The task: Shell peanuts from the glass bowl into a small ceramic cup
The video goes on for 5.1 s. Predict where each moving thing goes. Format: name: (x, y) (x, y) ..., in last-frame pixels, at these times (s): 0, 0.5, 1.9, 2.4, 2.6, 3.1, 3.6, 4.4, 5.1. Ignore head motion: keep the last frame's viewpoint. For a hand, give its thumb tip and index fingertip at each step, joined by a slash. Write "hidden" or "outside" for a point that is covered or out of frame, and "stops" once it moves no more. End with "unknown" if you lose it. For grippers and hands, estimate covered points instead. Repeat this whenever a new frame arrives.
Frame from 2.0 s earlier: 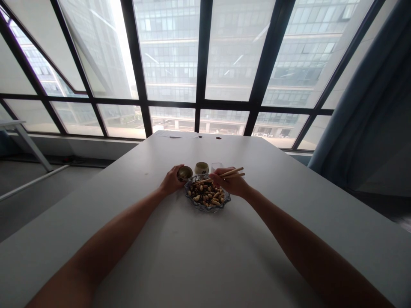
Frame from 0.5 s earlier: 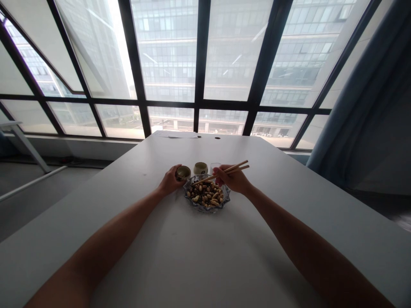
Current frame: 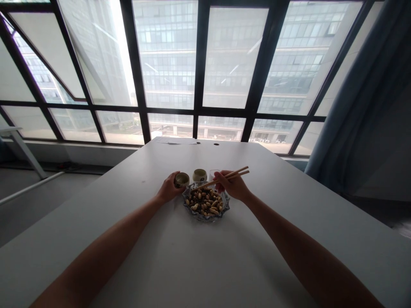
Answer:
wooden chopsticks: (220, 180) (261, 160) (273, 161) (265, 159) (256, 161) (226, 180) (236, 174) (233, 174) (236, 172)
left hand: (185, 186)/(181, 172) (201, 170)/(195, 160) (234, 187)/(234, 169) (200, 180)/(200, 168) (200, 180)/(206, 166) (200, 178)/(206, 165) (200, 178)/(197, 167) (185, 184)/(177, 170) (182, 188)/(177, 173)
right hand: (214, 173)/(214, 181) (252, 153)/(251, 163) (262, 154)/(262, 164) (259, 151)/(254, 161) (250, 153)/(245, 162) (217, 176)/(216, 181) (229, 166)/(229, 177) (226, 168)/(226, 177) (230, 164)/(228, 172)

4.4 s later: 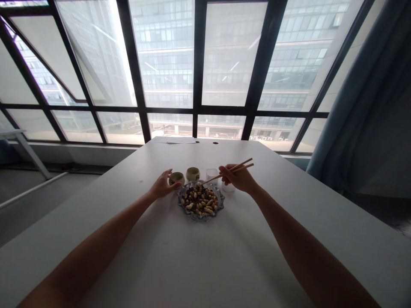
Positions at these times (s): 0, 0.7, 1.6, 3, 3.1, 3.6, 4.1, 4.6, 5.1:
wooden chopsticks: (227, 173) (230, 171) (253, 160) (235, 174) (234, 175) (238, 168) (236, 168) (199, 167) (220, 177)
left hand: (181, 183)/(174, 170) (179, 188)/(174, 172) (216, 179)/(212, 165) (195, 170)/(192, 161) (186, 173)/(181, 165) (180, 187)/(174, 173) stops
right hand: (219, 167)/(221, 176) (224, 163)/(223, 171) (249, 151)/(245, 159) (224, 170)/(228, 179) (223, 171)/(227, 180) (234, 157)/(234, 167) (232, 157)/(233, 167) (190, 162)/(195, 170) (208, 169)/(214, 181)

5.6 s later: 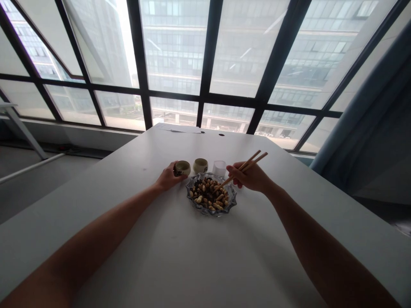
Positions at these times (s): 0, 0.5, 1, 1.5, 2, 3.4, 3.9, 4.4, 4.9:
wooden chopsticks: (243, 170) (235, 178) (242, 169) (236, 173) (240, 170) (242, 168) stops
left hand: (187, 176)/(180, 162) (189, 173)/(188, 160) (188, 182)/(195, 171) (191, 179)/(195, 176) (186, 170)/(183, 162) (182, 173)/(178, 158) (186, 174)/(178, 159) (186, 173)/(177, 160) (185, 170)/(175, 157)
right hand: (225, 168)/(231, 180) (217, 178)/(227, 185) (228, 162)/(233, 174) (221, 170)/(227, 178) (226, 165)/(231, 175) (230, 162)/(234, 171) (231, 161)/(234, 170) stops

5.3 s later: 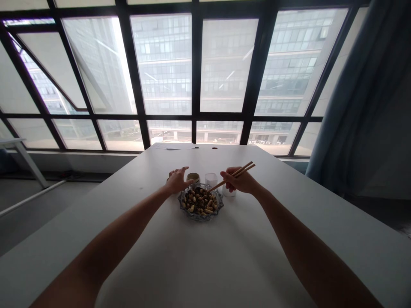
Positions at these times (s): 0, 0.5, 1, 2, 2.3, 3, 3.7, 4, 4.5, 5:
wooden chopsticks: (231, 178) (232, 178) (232, 176) (242, 176) (246, 175) (259, 165) (255, 166) (241, 176) (237, 175) (236, 172)
frosted translucent cup: (229, 191) (229, 191) (229, 191) (229, 191) (228, 188) (225, 180) (225, 184) stops
left hand: (192, 180)/(188, 167) (198, 182)/(193, 172) (191, 182)/(196, 168) (223, 182)/(223, 171) unknown
right hand: (218, 173)/(226, 182) (218, 174)/(227, 181) (220, 172)/(228, 180) (230, 171)/(239, 178) (231, 171)/(240, 178) (245, 160)/(250, 169) (244, 157)/(246, 170) (228, 170)/(235, 181) (226, 168)/(232, 179) (227, 163)/(229, 174)

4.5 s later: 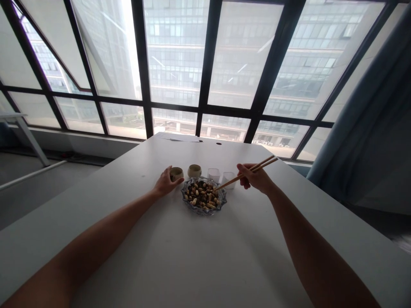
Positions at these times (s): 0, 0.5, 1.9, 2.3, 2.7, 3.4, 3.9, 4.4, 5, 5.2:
wooden chopsticks: (245, 174) (245, 170) (218, 181) (220, 181) (220, 180) (234, 174) (238, 172) (234, 173) stops
left hand: (182, 179)/(172, 166) (181, 184)/(177, 168) (182, 183)/(176, 167) (182, 182)/(175, 167) (181, 180)/(174, 167) (194, 171)/(191, 157) (197, 176)/(198, 161) (196, 176)/(203, 165) (196, 176)/(200, 162) (196, 175)/(196, 160)
right hand: (235, 165)/(238, 177) (237, 160)/(236, 171) (206, 175)/(213, 187) (208, 175)/(214, 187) (211, 172)/(215, 183) (224, 166)/(226, 177) (232, 162)/(231, 173) (227, 165)/(227, 175) stops

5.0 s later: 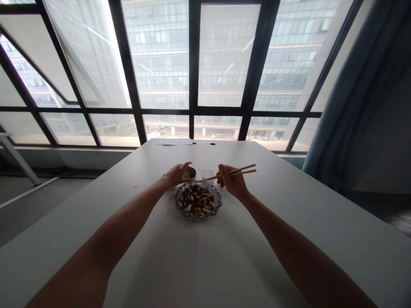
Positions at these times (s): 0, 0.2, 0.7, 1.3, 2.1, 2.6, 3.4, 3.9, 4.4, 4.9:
wooden chopsticks: (225, 175) (224, 174) (219, 181) (217, 170) (215, 177) (214, 177) (220, 172) (221, 171) (201, 171) (207, 179)
left hand: (190, 180)/(193, 165) (190, 178)/(188, 164) (180, 176)/(177, 167) (176, 185)/(167, 171) stops
right hand: (219, 165)/(217, 177) (216, 166)/(217, 178) (206, 178)/(211, 187) (207, 163)/(208, 172) (204, 172)/(208, 181) (204, 172)/(208, 179) (211, 165)/(213, 174) (212, 162)/(213, 172) (189, 167)/(192, 175) (196, 174)/(201, 184)

